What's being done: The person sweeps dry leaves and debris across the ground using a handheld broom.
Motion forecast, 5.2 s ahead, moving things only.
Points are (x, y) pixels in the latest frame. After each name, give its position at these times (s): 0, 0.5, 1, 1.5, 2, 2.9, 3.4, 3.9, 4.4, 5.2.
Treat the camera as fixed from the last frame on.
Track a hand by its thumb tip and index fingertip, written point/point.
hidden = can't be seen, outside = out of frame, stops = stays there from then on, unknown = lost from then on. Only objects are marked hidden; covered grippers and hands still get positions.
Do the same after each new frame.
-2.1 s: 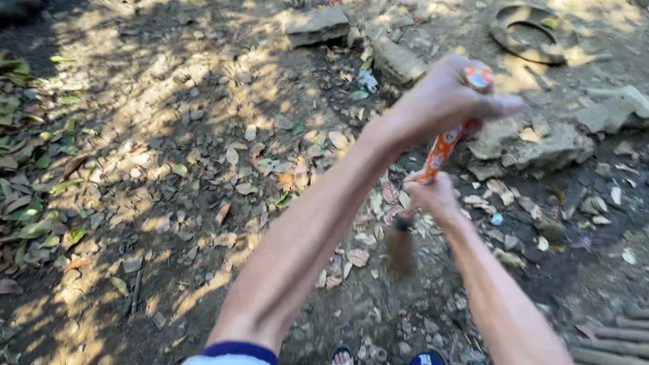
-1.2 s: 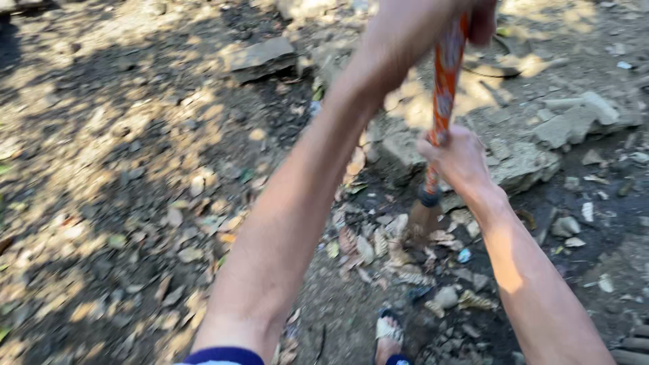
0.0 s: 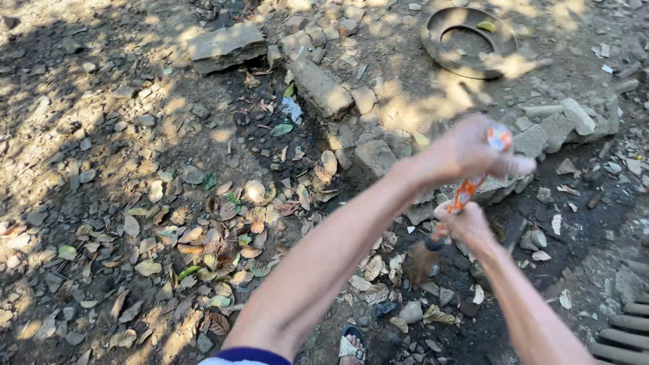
broom with orange patterned handle: (456, 206) (260, 166) (271, 171) (315, 221) (282, 149) (299, 183) (351, 225) (399, 208) (514, 332) outside
loose bunch of dry leaves: (233, 233) (69, 262) (28, 283) (101, 266) (71, 267) (40, 307) (197, 247) stops
left hand: (540, 164)/(500, 161) (355, 58)/(322, 29) (227, 44)/(226, 66) (403, 161)/(373, 149) unknown
right hand: (432, 210)/(433, 213) (242, 156)/(249, 146) (286, 173)/(294, 174) (309, 217)/(312, 218) (264, 167)/(270, 163) (290, 188)/(301, 187) (335, 232)/(336, 234) (387, 206)/(388, 203) (494, 315)/(494, 312) outside

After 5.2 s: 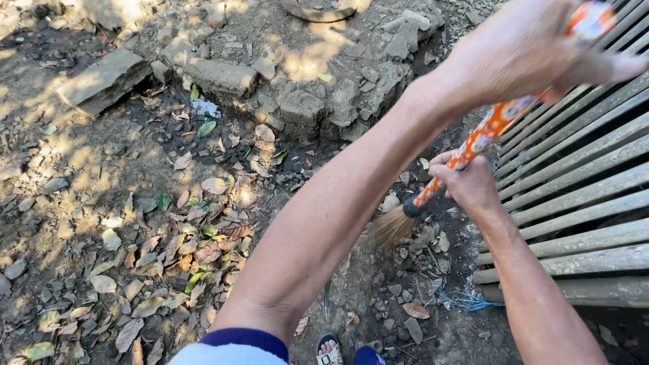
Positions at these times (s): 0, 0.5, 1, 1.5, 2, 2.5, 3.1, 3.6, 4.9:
broom with orange patterned handle: (456, 162) (448, 206) (351, 185) (222, 230) outside outside outside outside (17, 52)
loose bunch of dry leaves: (182, 248) (182, 248) (182, 248) (224, 275) (140, 294) (40, 323) (29, 340) (33, 311) (100, 208)
left hand: (631, 68)/(569, 67) (516, 187)/(485, 177) (359, 1)/(361, 48) (193, 180)/(181, 194) outside unknown
right hand: (432, 170)/(431, 169) (427, 201)/(427, 198) (326, 181)/(330, 182) (228, 236)/(231, 234) outside outside (52, 297)/(55, 292) outside (24, 71)/(23, 73)

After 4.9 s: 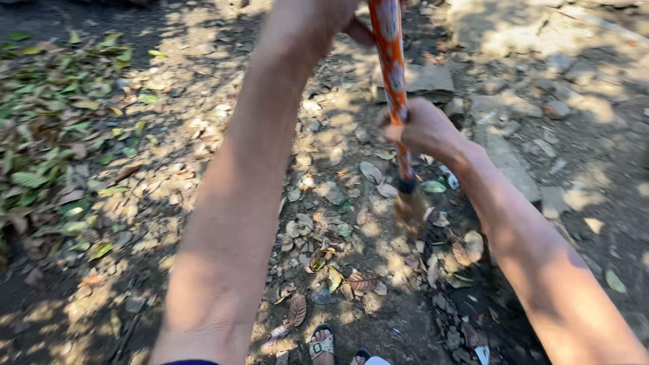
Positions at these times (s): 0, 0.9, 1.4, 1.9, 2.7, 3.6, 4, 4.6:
broom with orange patterned handle: (400, 120) (424, 103) (365, 174) (347, 95) (527, 91) (522, 78) (524, 68) (496, 70)
crumpled white-blue plastic wrapper: (449, 177) (449, 177) (449, 177) (449, 177) (449, 177) (465, 140) (475, 133) (475, 133)
loose bunch of dry leaves: (314, 203) (242, 141) (241, 163) (271, 166) (348, 74) stops
right hand: (388, 137)/(385, 133) (402, 119)/(402, 118) (350, 186)/(351, 183) (328, 103)/(330, 96) (497, 83)/(508, 64) (498, 93)/(497, 98) (493, 77)/(490, 77) (484, 85)/(489, 76)

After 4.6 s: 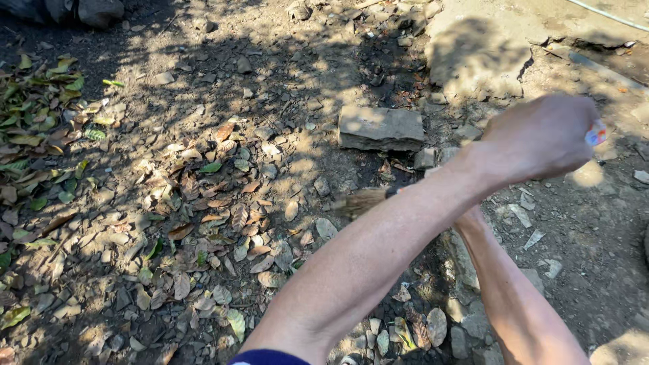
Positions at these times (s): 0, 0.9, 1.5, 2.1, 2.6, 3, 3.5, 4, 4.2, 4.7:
broom with orange patterned handle: (438, 178) (428, 188) (471, 177) (467, 159) (453, 158) (475, 196) (468, 195) (453, 193) (461, 194) (433, 188)
crumpled white-blue plastic wrapper: (420, 239) (420, 239) (420, 239) (420, 239) (420, 239) (420, 239) (407, 234) (410, 241) (404, 231) (389, 210)
left hand: (577, 146)/(578, 147) (568, 156)/(567, 153) (527, 134)/(526, 135) (593, 86)/(582, 86) (625, 85)/(594, 105) (519, 191)/(528, 186) (512, 141)/(519, 132) (484, 169)/(495, 167) (489, 163)/(502, 158) (433, 125)/(444, 123)
right hand: (430, 184)/(438, 172) (432, 178)/(435, 171) (451, 176)/(455, 172) (446, 152)/(449, 151) (433, 159)/(439, 152) (444, 194)/(446, 194) (451, 201)/(457, 202) (438, 201)/(441, 198) (449, 204)/(454, 205) (434, 206)/(443, 212)

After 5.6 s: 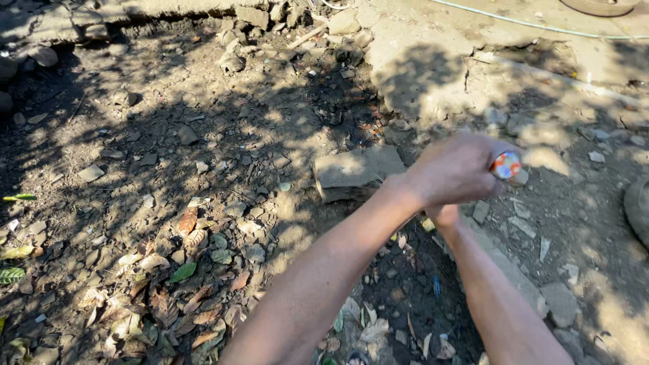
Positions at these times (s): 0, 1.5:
broom with orange patterned handle: (446, 203) (444, 182)
left hand: (497, 183)/(504, 170) (477, 168)/(483, 160)
right hand: (410, 182)/(412, 186) (422, 191)/(425, 189)

